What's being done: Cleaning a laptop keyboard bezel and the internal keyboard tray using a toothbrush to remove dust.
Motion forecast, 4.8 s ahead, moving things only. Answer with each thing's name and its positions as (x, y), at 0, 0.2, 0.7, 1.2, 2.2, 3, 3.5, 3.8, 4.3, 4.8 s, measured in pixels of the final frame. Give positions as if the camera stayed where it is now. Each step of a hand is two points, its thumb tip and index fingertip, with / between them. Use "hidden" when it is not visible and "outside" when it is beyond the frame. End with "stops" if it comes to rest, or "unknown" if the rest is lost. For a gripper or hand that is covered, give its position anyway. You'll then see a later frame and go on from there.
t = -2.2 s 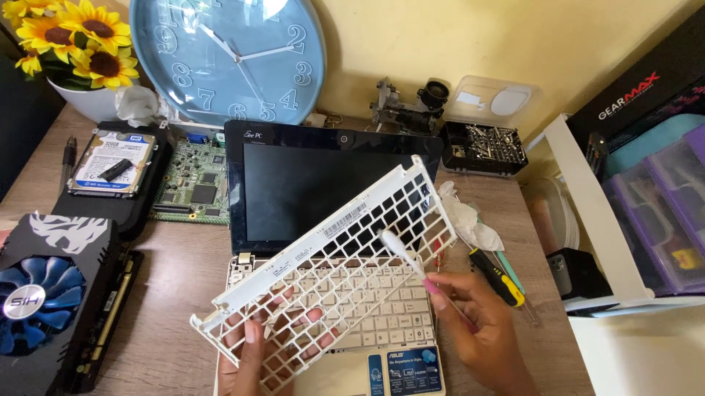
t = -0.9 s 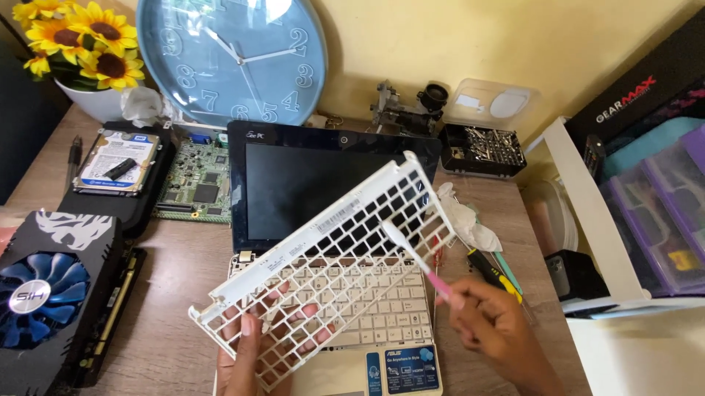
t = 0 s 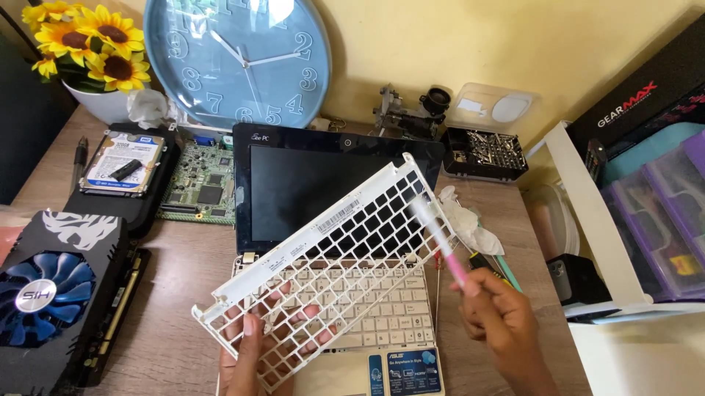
white plastic keyboard bezel: (326, 272) (326, 271) (325, 271) (324, 273) (327, 270) (334, 272) (337, 277) (335, 275) (337, 273) (339, 263)
pink and white toothbrush: (448, 256) (456, 253) (434, 271) (410, 295) (409, 287) (398, 302) (391, 312) (393, 308) (385, 317) (388, 312)
left hand: (250, 316)/(264, 291) (250, 316)/(260, 290) (252, 315)/(254, 285) (250, 315)/(258, 285) (250, 315)/(255, 280) (251, 311)/(251, 275) (229, 320)/(261, 278) (201, 321)/(268, 272) (209, 317)/(268, 269) (226, 319)/(277, 274)
right hand: (473, 282)/(454, 289) (470, 282)/(452, 290) (452, 302)/(433, 309) (434, 309)/(421, 322) (424, 316)/(414, 330) (417, 325)/(410, 341) (409, 332)/(402, 349) (413, 329)/(405, 348) (403, 341)/(393, 356) (410, 335)/(402, 352)

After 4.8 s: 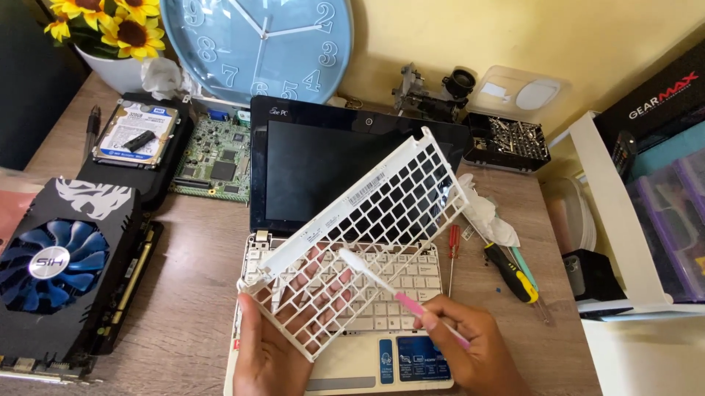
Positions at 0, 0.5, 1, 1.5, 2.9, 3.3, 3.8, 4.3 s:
pink and white toothbrush: (400, 297) (388, 313) (385, 317) (371, 330) (355, 344) (361, 348) stops
right hand: (422, 321)/(412, 338) (410, 333)/(402, 352) (406, 337)/(397, 355) (393, 345)/(390, 362) (383, 361)/(381, 369) (388, 361)/(388, 372) stops

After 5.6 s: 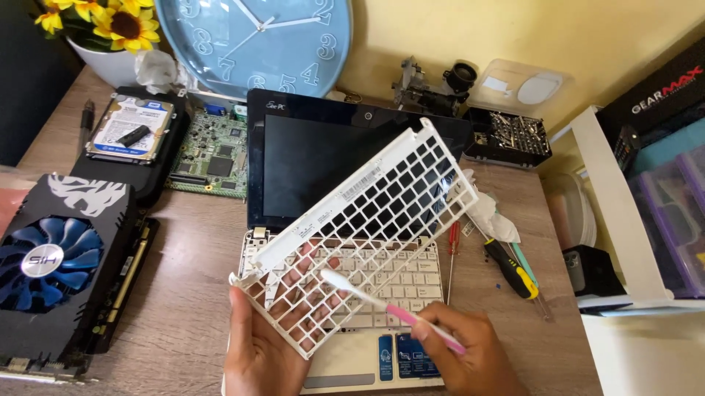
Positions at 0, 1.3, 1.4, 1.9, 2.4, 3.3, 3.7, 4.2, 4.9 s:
pink and white toothbrush: (392, 310) (397, 315) (404, 299) (413, 291) (423, 285) (426, 283) (429, 281) (440, 276) (458, 263)
right hand: (410, 334)/(408, 350) (421, 327)/(415, 343) (425, 320)/(425, 341) (431, 319)/(427, 336) (440, 308)/(436, 331) (451, 299)/(441, 320) (455, 299)/(443, 315) (465, 295)/(453, 313) (481, 287)/(467, 305)

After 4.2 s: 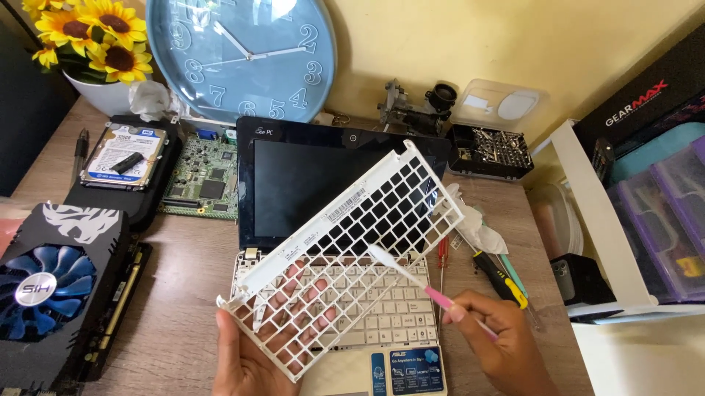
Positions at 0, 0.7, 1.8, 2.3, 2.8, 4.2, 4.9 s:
pink and white toothbrush: (430, 291) (446, 277) (481, 256) (483, 254) (478, 253) (491, 253) (483, 251)
left hand: (218, 310)/(271, 270) (216, 311)/(269, 271) (206, 274)/(269, 230) (207, 260)/(274, 221) (216, 308)/(265, 271) (213, 308)/(263, 270) (209, 309)/(259, 270)
right hand: (454, 309)/(444, 328) (469, 301)/(458, 319) (487, 288)/(473, 305) (497, 280)/(480, 297) (495, 279)/(481, 299) (506, 280)/(495, 304) (499, 280)/(485, 302)

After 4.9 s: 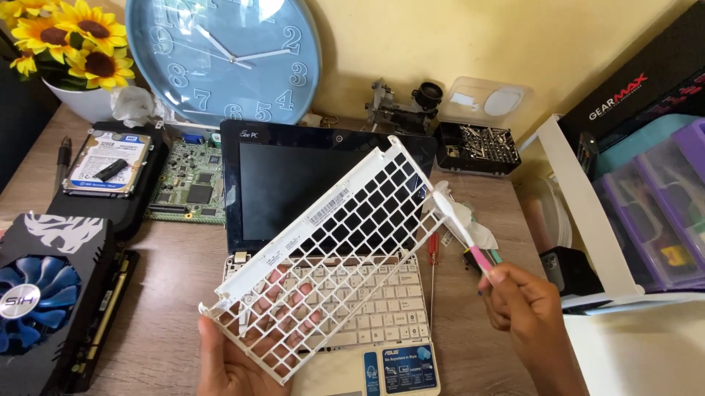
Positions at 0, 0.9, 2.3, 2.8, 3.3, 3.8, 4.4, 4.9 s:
pink and white toothbrush: (475, 250) (446, 277) (446, 267) (475, 250) (446, 277) (416, 302) (401, 311) (386, 327)
right hand: (491, 278)/(478, 300) (474, 294)/(461, 313) (465, 295)/(454, 313) (490, 278)/(474, 297) (474, 291)/(463, 310) (442, 311)/(435, 332) (423, 324)/(420, 345) (410, 335)/(408, 356)

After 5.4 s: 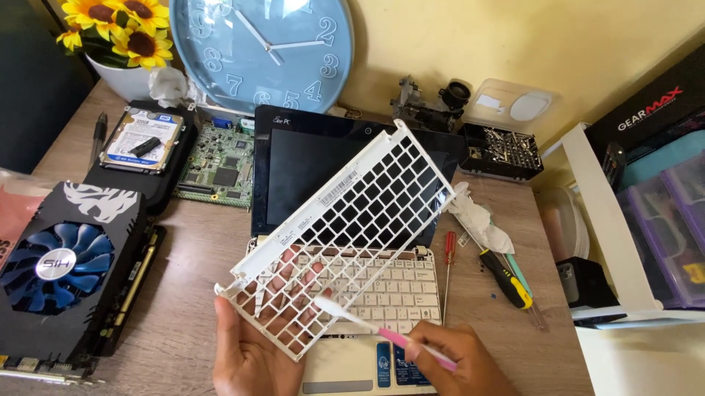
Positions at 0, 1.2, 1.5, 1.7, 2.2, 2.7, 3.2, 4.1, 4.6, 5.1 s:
pink and white toothbrush: (383, 332) (363, 348) (357, 362) (364, 359) (383, 342) (415, 311) (429, 302) (458, 276) (486, 263) (487, 257)
right hand: (407, 344)/(409, 364) (384, 370)/(386, 380) (382, 376)/(385, 385) (388, 374)/(391, 384) (406, 358)/(404, 372) (430, 337)/(427, 356) (448, 327)/(447, 348) (483, 300)/(475, 319) (505, 283)/(493, 305) (504, 280)/(494, 304)

